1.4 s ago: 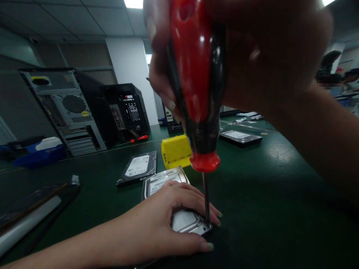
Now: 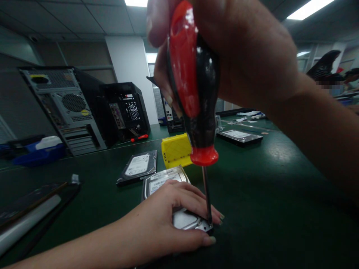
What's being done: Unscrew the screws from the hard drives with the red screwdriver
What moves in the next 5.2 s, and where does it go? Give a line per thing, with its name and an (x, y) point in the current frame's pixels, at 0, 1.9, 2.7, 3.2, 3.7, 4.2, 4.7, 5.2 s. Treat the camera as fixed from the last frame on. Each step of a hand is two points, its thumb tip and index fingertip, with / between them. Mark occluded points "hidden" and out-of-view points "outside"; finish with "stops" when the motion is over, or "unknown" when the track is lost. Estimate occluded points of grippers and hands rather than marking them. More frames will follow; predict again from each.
left hand: (219, 251)/(227, 226) (214, 239)/(223, 220) (211, 246)/(219, 226) (216, 251)/(223, 235) (215, 245)/(224, 227) (210, 247)/(219, 231) (213, 250)/(222, 231) (213, 249)/(222, 231)

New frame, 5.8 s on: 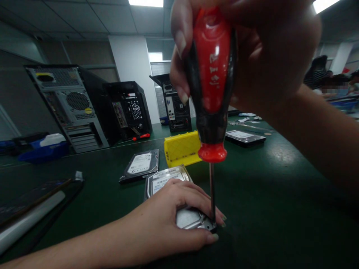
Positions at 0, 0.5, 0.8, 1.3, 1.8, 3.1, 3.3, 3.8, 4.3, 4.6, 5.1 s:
left hand: (221, 248)/(230, 230) (218, 243)/(227, 226) (218, 245)/(227, 227) (215, 249)/(227, 227) (216, 249)/(227, 232) (216, 242)/(227, 227) (224, 240)/(229, 229) (231, 233)/(235, 231) (231, 236)/(234, 232) (234, 245)/(235, 233) (231, 251)/(236, 238)

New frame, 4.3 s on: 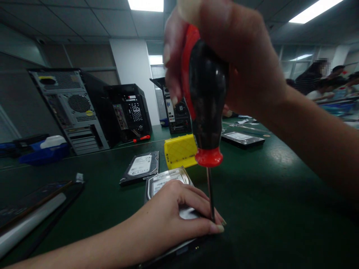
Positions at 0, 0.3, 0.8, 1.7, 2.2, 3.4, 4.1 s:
left hand: (227, 233)/(230, 230) (229, 241)/(231, 231) (227, 247)/(232, 235) (226, 244)/(230, 237) (224, 233)/(227, 233) (228, 248)/(230, 228) (229, 235)/(232, 232)

